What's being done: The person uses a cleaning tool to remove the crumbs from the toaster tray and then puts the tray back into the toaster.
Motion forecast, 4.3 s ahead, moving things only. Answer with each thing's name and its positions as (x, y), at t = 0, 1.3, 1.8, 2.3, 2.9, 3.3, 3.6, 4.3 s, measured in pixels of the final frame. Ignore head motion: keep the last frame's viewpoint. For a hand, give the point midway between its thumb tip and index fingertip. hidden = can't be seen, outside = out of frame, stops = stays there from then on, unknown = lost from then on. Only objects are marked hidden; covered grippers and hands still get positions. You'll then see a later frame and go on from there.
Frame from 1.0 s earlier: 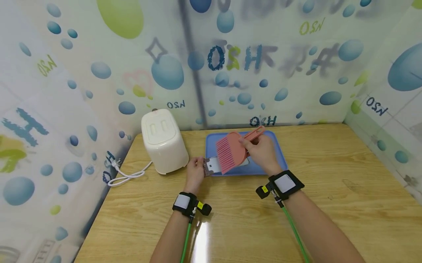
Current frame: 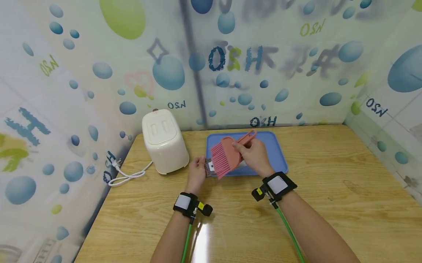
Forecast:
pink hand brush: (229, 153) (248, 152) (255, 150) (260, 149) (255, 143) (232, 150) (229, 152) (236, 153)
metal toaster crumb tray: (211, 167) (221, 165) (223, 164) (223, 163) (222, 163) (211, 166) (210, 167) (215, 166)
right hand: (239, 145) (258, 141) (266, 140) (273, 138) (268, 132) (242, 140) (238, 143) (246, 143)

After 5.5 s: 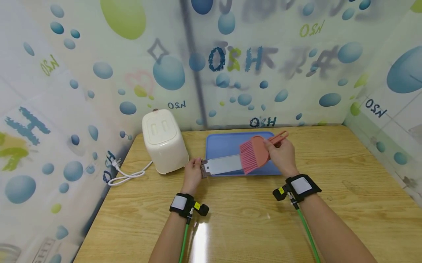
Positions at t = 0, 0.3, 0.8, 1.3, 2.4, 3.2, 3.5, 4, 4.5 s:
pink hand brush: (259, 151) (261, 151) (266, 150) (271, 147) (270, 147) (299, 144) (317, 146) (320, 154) (316, 160)
metal toaster crumb tray: (223, 165) (223, 165) (222, 164) (220, 160) (214, 157) (209, 157) (210, 156) stops
left hand: (206, 159) (206, 159) (204, 160) (202, 160) (201, 166) (200, 170) (201, 169) stops
right hand: (270, 140) (274, 140) (279, 139) (284, 137) (284, 138) (319, 136) (336, 143) (336, 152) (331, 170)

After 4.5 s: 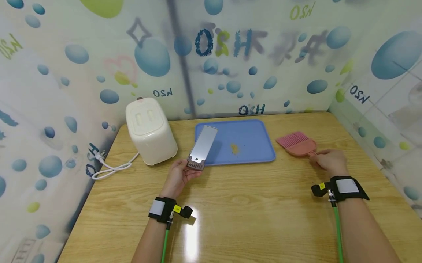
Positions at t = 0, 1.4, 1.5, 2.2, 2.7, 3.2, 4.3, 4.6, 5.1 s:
metal toaster crumb tray: (202, 146) (203, 143) (204, 143) (196, 149) (185, 171) (176, 178) (165, 167) (164, 165) (163, 163)
left hand: (194, 160) (195, 158) (197, 159) (199, 172) (191, 196) (183, 202) (168, 178) (166, 173) (163, 169)
right hand: (317, 157) (215, 158) (213, 160) (211, 163) (204, 184) (196, 190) (182, 172) (180, 166) (178, 162)

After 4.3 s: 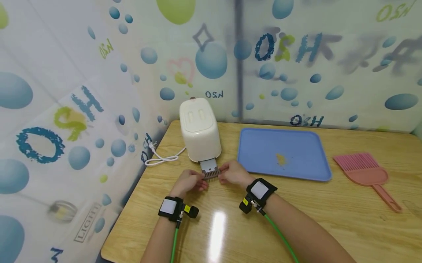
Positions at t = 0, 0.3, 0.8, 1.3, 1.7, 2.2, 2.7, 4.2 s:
left hand: (211, 177) (208, 172) (206, 167) (200, 160) (201, 152) (200, 153) (200, 154) (201, 157)
right hand: (224, 174) (222, 168) (221, 164) (223, 158) (224, 149) (221, 152) stops

